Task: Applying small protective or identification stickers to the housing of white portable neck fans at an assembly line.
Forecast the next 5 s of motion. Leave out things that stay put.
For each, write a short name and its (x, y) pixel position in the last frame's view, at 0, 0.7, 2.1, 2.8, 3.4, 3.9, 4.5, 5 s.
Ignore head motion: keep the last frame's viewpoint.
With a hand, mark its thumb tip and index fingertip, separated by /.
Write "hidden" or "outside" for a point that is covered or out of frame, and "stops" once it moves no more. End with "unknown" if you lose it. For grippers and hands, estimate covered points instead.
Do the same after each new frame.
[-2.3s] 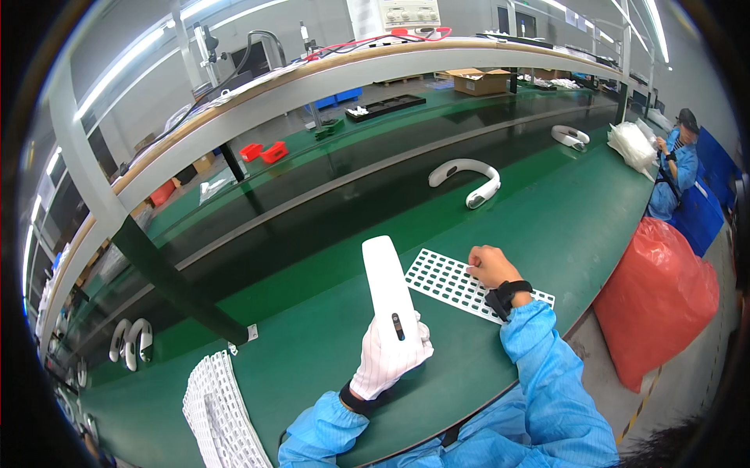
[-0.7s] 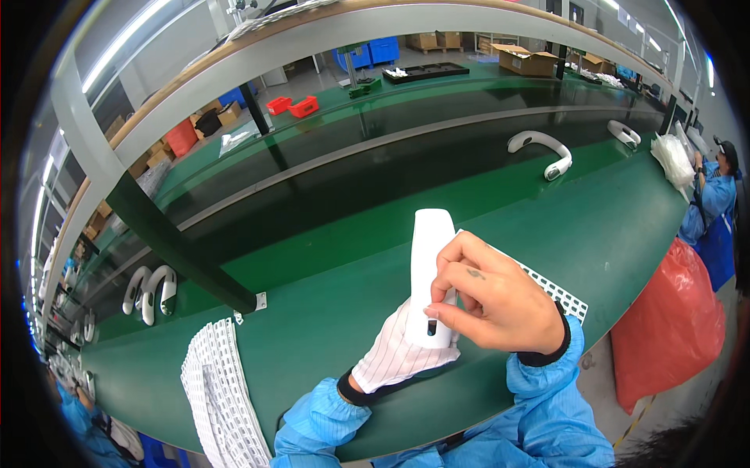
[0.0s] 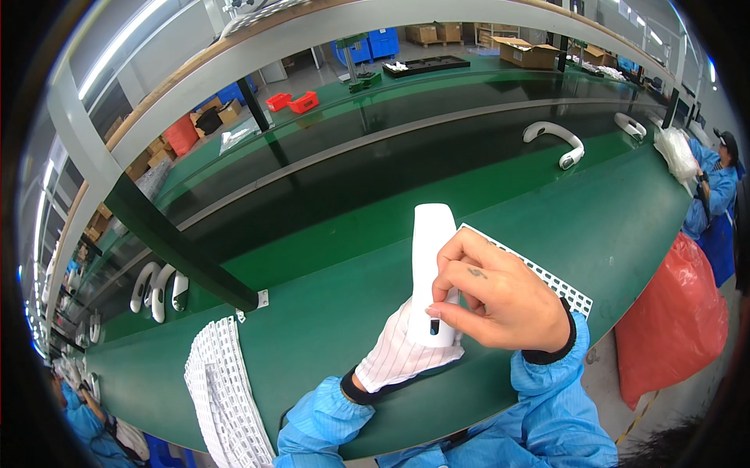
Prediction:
white neck fan: (434, 267) (430, 268) (288, 197) (459, 160) stops
white neck fan: (169, 274) (169, 274) (169, 274) (203, 251) (238, 184) (541, 245) (508, 290) (466, 309)
left hand: (457, 342)/(452, 301) (454, 344)/(449, 303) (330, 238)/(333, 231) (243, 241)/(233, 247) (256, 213)/(243, 209) (474, 326)/(450, 286) (485, 345)/(459, 300) (484, 364)/(459, 314)
right hand: (442, 311)/(447, 298) (436, 312)/(444, 298) (434, 303)/(424, 258) (455, 273)/(448, 238) (533, 252)/(524, 247) (533, 264)/(523, 253) (540, 285)/(542, 276) (480, 346)/(483, 336)

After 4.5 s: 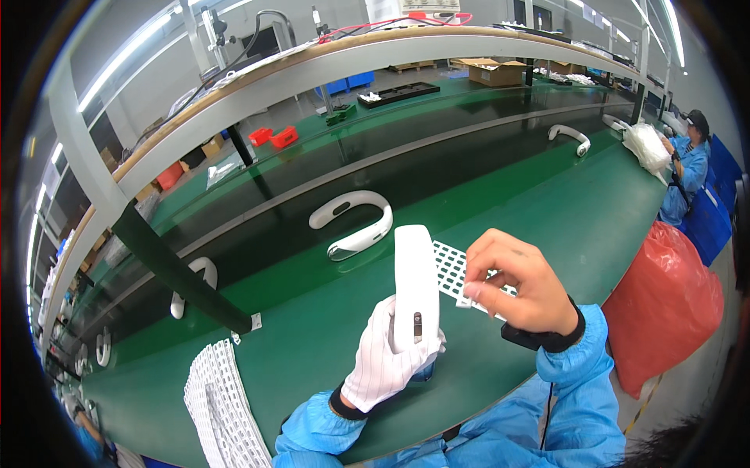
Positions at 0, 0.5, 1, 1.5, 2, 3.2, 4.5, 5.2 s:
white neck fan: (415, 284) (394, 303) (406, 299) (408, 299) (409, 299) (337, 209) (426, 191) (426, 191)
white neck fan: (199, 268) (199, 268) (199, 268) (199, 268) (199, 268) (199, 268) (305, 176) (407, 294)
left hand: (435, 340)/(413, 306) (437, 357)/(414, 316) (444, 362)/(418, 315) (443, 363)/(415, 316) (442, 364)/(419, 315) (357, 243)/(358, 237) (269, 241)/(270, 231) (449, 371)/(440, 338)
right hand: (470, 286)/(472, 278) (423, 337)/(423, 328) (428, 345)/(429, 332) unknown

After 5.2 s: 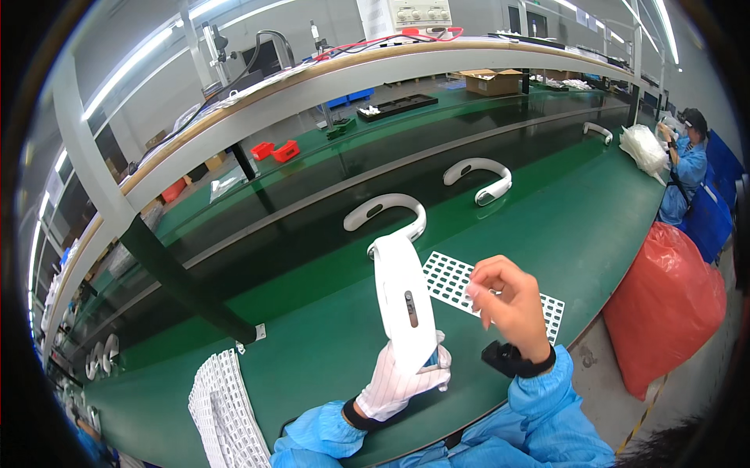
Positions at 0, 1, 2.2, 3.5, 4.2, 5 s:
white neck fan: (403, 295) (422, 305) (405, 311) (386, 315) (382, 315) (378, 315)
left hand: (447, 371)/(439, 340) (455, 380)/(453, 344) (440, 386)/(435, 355) (429, 387)/(426, 366) (420, 384)/(419, 365) (416, 389)/(417, 358)
right hand: (470, 289)/(473, 285) (432, 335)/(440, 325) (418, 328)/(438, 292) (404, 331)/(404, 325) (393, 335)/(392, 328) (393, 328)/(398, 315)

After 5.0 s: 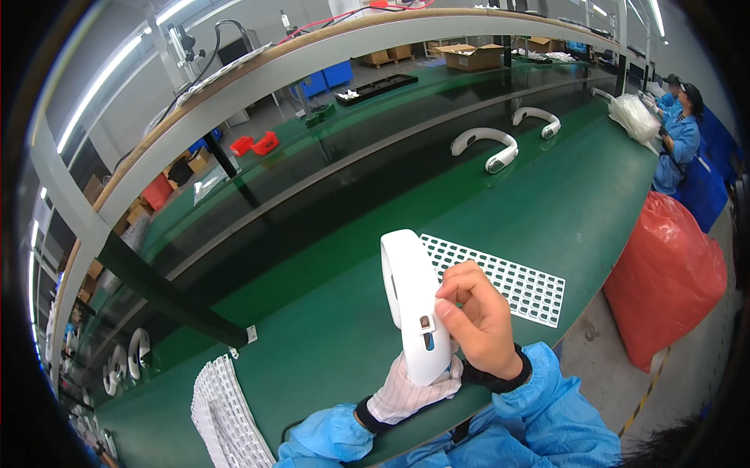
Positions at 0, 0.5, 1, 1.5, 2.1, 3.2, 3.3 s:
white neck fan: (414, 298) (426, 295) (358, 184) (302, 217) (331, 195) stops
left hand: (459, 384)/(455, 347) (469, 382)/(465, 350) (377, 281)/(366, 258) (311, 269)/(311, 254) unknown
right hand: (434, 313)/(438, 295) (447, 313)/(445, 291) (422, 251)/(433, 211) (434, 262)/(435, 241) (400, 326)/(383, 289) (407, 358)/(383, 317) (408, 357)/(385, 316)

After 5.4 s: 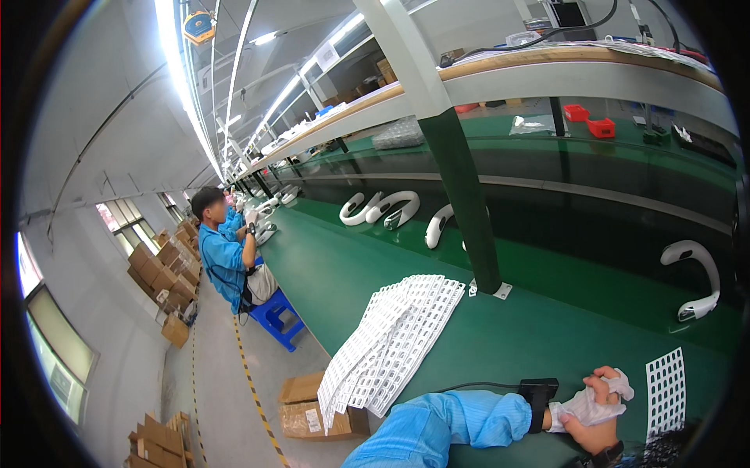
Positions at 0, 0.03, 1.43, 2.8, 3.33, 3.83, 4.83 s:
white neck fan: (443, 218) (443, 218) (443, 218) (537, 219) (544, 225) (654, 357) (655, 413)
right hand: (565, 425)/(588, 386) (565, 425)/(588, 385) (563, 422)/(587, 383) (602, 385)/(600, 382) (687, 407)/(690, 397) (670, 426)/(674, 417) (636, 463)/(646, 456)

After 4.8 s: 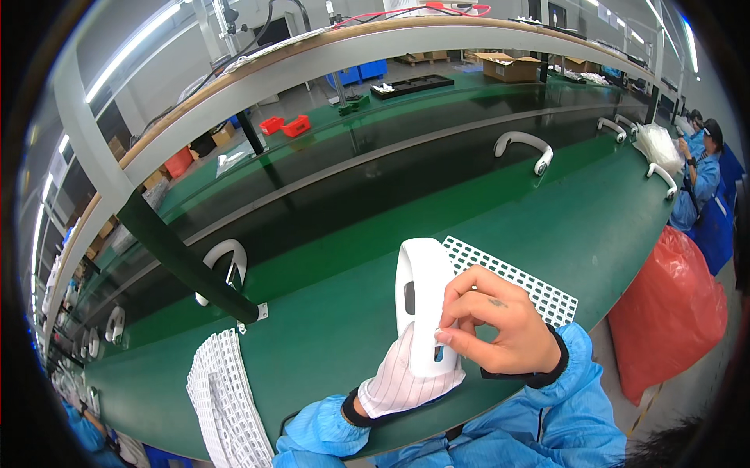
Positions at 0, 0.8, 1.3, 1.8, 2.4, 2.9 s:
white neck fan: (428, 298) (434, 303) (432, 304) (429, 304) (424, 307) (394, 178)
left hand: (456, 361)/(446, 322) (456, 371)/(451, 328) (454, 366)/(452, 326) (438, 348)/(448, 326) (446, 357)/(441, 330) (398, 245)/(392, 227)
right hand: (444, 337)/(447, 327) (447, 344)/(450, 334) (444, 344)/(447, 332) (438, 341)/(442, 331) (433, 333)/(433, 304) (449, 262)/(457, 242)

